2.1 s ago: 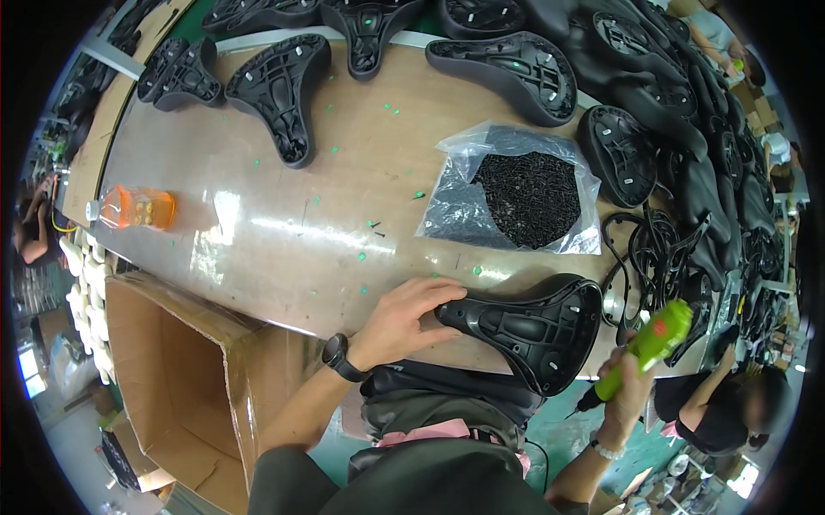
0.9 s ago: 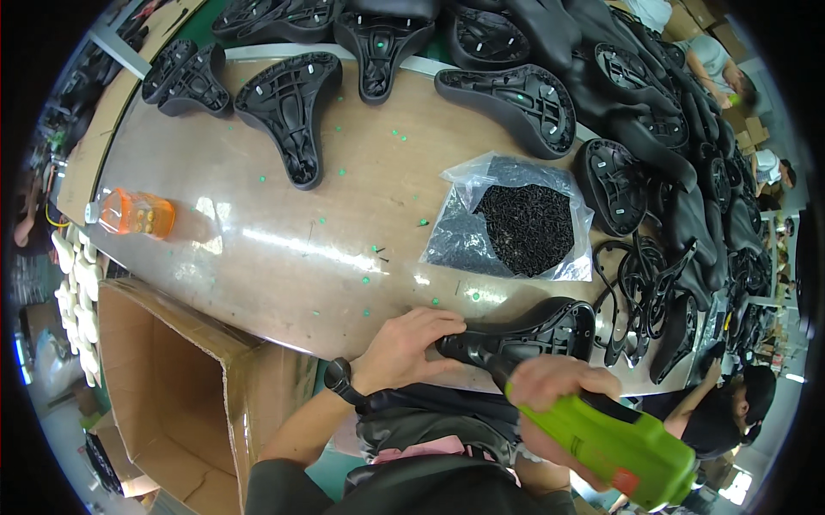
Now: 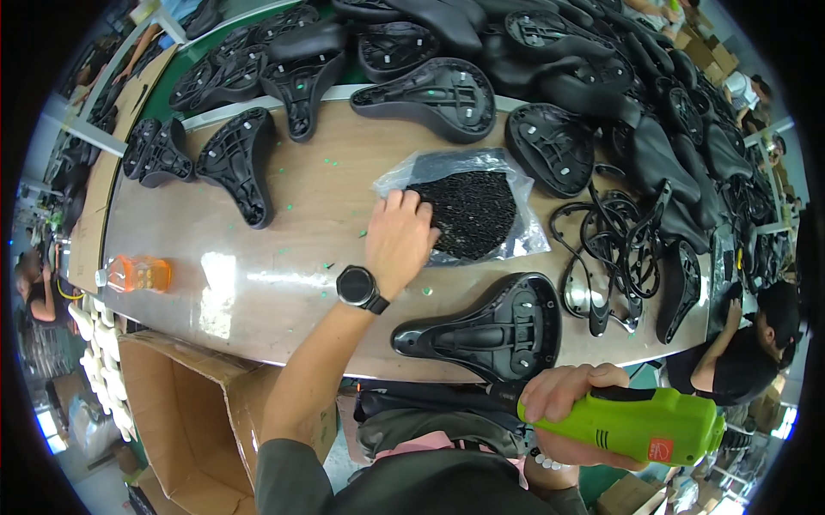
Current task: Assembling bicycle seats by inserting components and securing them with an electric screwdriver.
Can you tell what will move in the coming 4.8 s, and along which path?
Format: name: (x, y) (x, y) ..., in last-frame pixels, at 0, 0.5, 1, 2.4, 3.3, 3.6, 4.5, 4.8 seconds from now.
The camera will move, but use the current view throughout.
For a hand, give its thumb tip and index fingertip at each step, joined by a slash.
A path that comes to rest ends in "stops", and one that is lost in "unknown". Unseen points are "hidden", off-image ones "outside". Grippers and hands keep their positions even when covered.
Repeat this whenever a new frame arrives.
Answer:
green electric screwdriver: (619, 421) (655, 419) (658, 426) (560, 351) (556, 346) (552, 350) (545, 348) (542, 349)
black bicycle saddle with rim: (492, 331) (492, 331) (492, 331) (503, 348) (481, 333) (479, 335) (491, 338) (487, 340)
left hand: (438, 229)/(431, 214) (439, 231)/(430, 224) (530, 364)/(535, 350) (527, 332)/(548, 290) (487, 403)/(490, 388) (480, 398)/(483, 393) (525, 290)/(515, 274) (516, 291)/(509, 277)
right hand: (643, 473)/(596, 363) (666, 473)/(654, 367) (599, 437)/(658, 384) (531, 371)/(544, 344) (529, 369)/(539, 345) (527, 375)/(536, 347) (518, 369)/(530, 341) (517, 370)/(529, 343)

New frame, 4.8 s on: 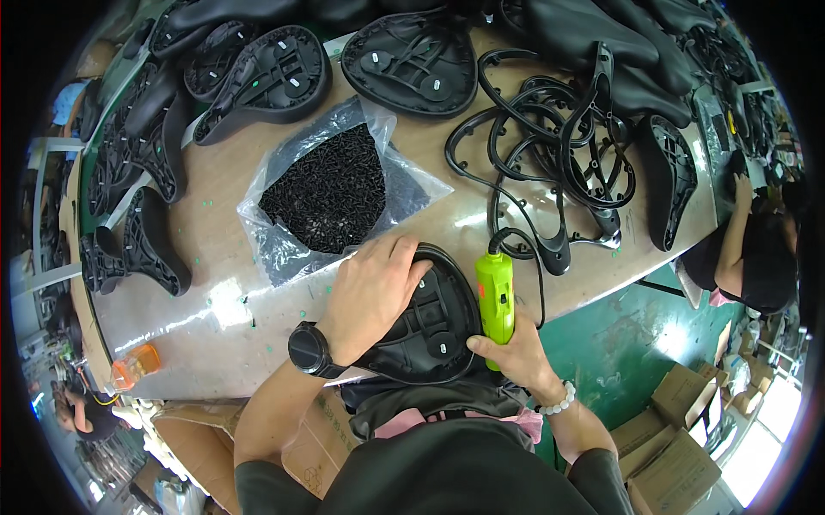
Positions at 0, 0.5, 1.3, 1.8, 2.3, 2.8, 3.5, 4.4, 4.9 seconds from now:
green electric screwdriver: (496, 306) (495, 307) (494, 299) (499, 293) (606, 347) (565, 324) (552, 316) (578, 295) (596, 353)
left hand: (425, 260)/(411, 245) (421, 257)/(405, 247) (432, 263)/(431, 243) (440, 260)/(437, 248) (443, 263)/(439, 249) (445, 262)/(440, 248) (439, 262)/(436, 248) (441, 263)/(440, 246) (435, 270)/(438, 248)
right hand: (465, 343)/(482, 300) (464, 342)/(480, 303) (465, 332)/(482, 299) (479, 325)/(496, 301) (626, 445)/(577, 269) (498, 319)/(491, 279) (596, 392)/(504, 231) (648, 360)/(525, 250) (645, 407)/(517, 286)

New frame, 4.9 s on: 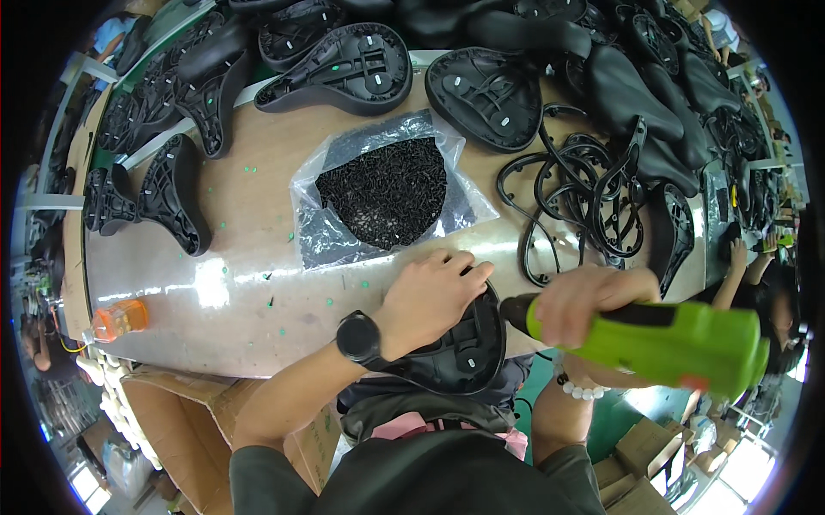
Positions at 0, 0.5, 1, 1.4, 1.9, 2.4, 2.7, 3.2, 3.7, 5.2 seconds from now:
green electric screwdriver: (638, 339) (648, 349) (639, 418) (609, 438) (585, 433) (581, 447) (593, 436) (587, 421) (518, 434) (492, 461)
left hand: (470, 283)/(477, 265) (355, 200)/(351, 193) (486, 337)/(493, 324) (376, 213)/(364, 188) (400, 278)/(417, 258) (463, 351)/(471, 332) (472, 359)/(471, 345) (450, 330)/(447, 301) (355, 205)/(348, 194) (421, 369)/(419, 344)
right hand: (666, 380)/(590, 289) (681, 415)/(661, 269) (637, 499)/(661, 367) (606, 500)/(606, 393) (554, 426)/(572, 389) (541, 458)/(545, 396) (583, 449)/(580, 398) (603, 497)/(589, 372) (548, 508)/(489, 369) outside/(466, 400)

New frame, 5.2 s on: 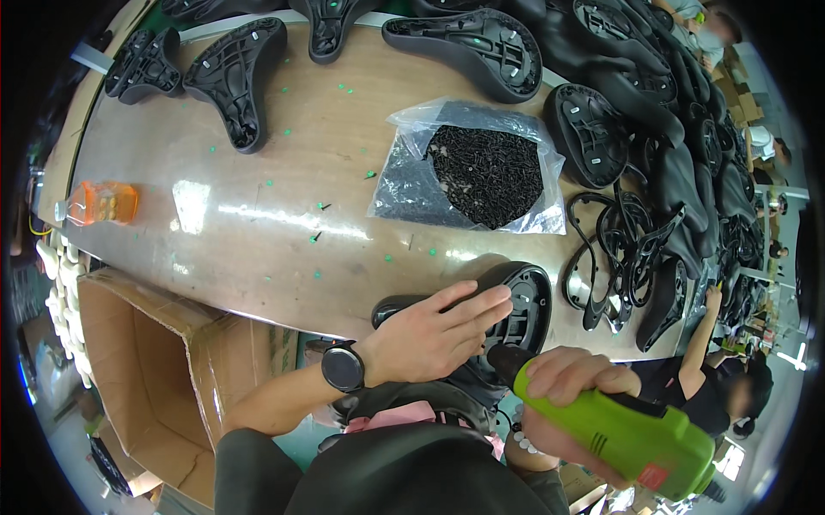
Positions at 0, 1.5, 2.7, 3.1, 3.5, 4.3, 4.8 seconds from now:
green electric screwdriver: (608, 425) (625, 465) (587, 465) (638, 447) (653, 434) (657, 426) (664, 421)
left hand: (473, 351)/(481, 325) (453, 367)/(458, 341) (484, 386)/(483, 361) (487, 199)/(480, 163) (484, 196)/(472, 198) (516, 341)/(525, 347) (522, 300)/(526, 291)
right hand: (612, 499)/(615, 367) outside/(642, 430) (572, 463)/(580, 431) (623, 466)/(645, 415) (646, 450)/(661, 403) (667, 483)/(690, 402) (662, 483)/(693, 390)

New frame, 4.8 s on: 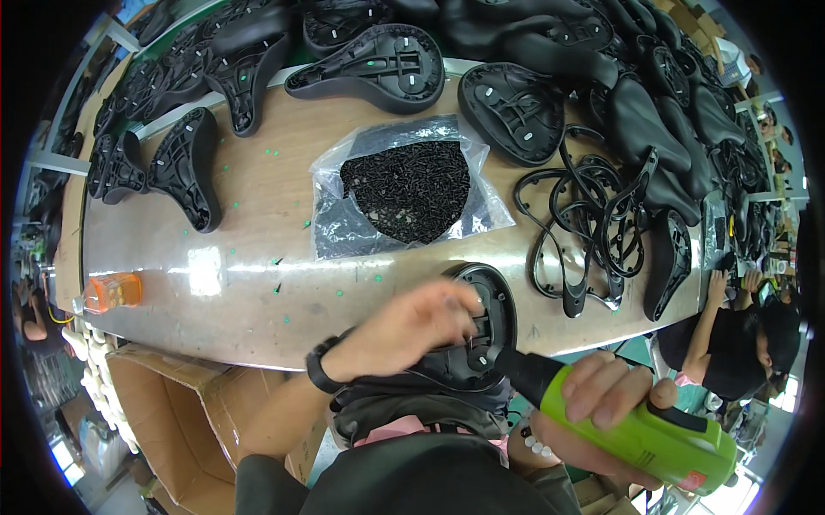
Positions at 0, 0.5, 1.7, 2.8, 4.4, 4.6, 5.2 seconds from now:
green electric screwdriver: (632, 427) (598, 336) (599, 372) (465, 485) (618, 392) (616, 380) (633, 388)
black bicycle saddle with rim: (449, 330) (449, 330) (442, 343) (442, 334) (295, 278) (134, 443) hidden
left hand: (456, 309)/(465, 299) (394, 195)/(391, 185) (462, 333)/(454, 316) (431, 380)/(412, 364) (305, 360)/(271, 331) (200, 404)/(187, 367) (392, 199)/(380, 199)
right hand: (642, 499)/(664, 387) (603, 417)/(579, 267) (624, 459)/(570, 301) (443, 472)/(454, 456) (682, 383)/(614, 353) (678, 380)/(604, 339) (664, 426)/(633, 336)

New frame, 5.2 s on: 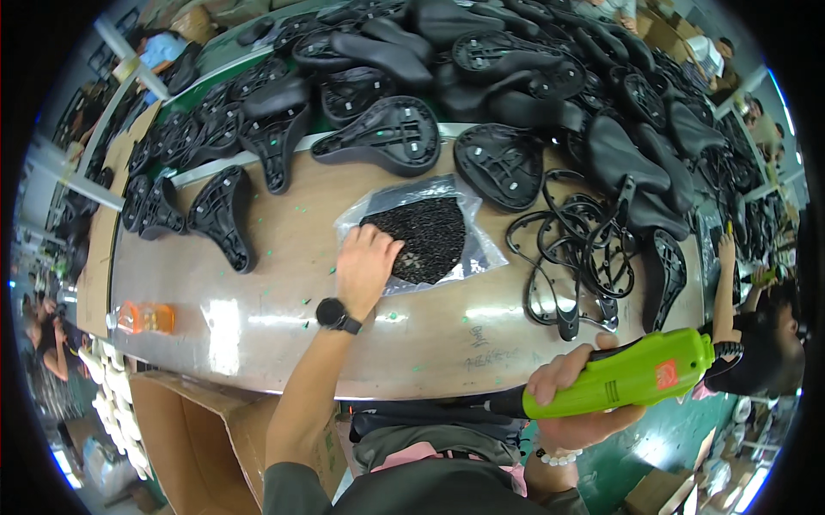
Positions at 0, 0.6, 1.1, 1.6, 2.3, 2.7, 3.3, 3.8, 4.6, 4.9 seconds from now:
green electric screwdriver: (612, 380) (634, 398) (626, 398) (619, 408) (603, 398) (620, 366) (621, 355) (628, 365) (620, 364) (550, 346)
black bicycle saddle: (499, 165) (499, 165) (499, 165) (499, 165) (499, 165) (481, 162) (359, 289) (476, 349) stops
black plastic saddle rim: (608, 251) (608, 251) (608, 251) (608, 251) (608, 251) (608, 251) (608, 251) (608, 251) (563, 286) (475, 342)
left hand: (402, 249)/(392, 249) (466, 350)/(464, 339) (483, 374)/(477, 367) (492, 374)/(491, 364) (491, 377)/(493, 361) (456, 139)/(434, 125) (344, 330)/(338, 307) (465, 410)/(457, 400) (534, 228)/(547, 191) (483, 307)/(488, 276)
right hand: (651, 411)/(605, 334) (633, 463)/(622, 358) (632, 453)/(609, 352) (592, 433)/(600, 367) (602, 444)/(568, 351) (643, 397)/(582, 340) (646, 372)/(597, 339) (653, 380)/(611, 346) (647, 376)/(602, 348) (529, 359)/(536, 342)

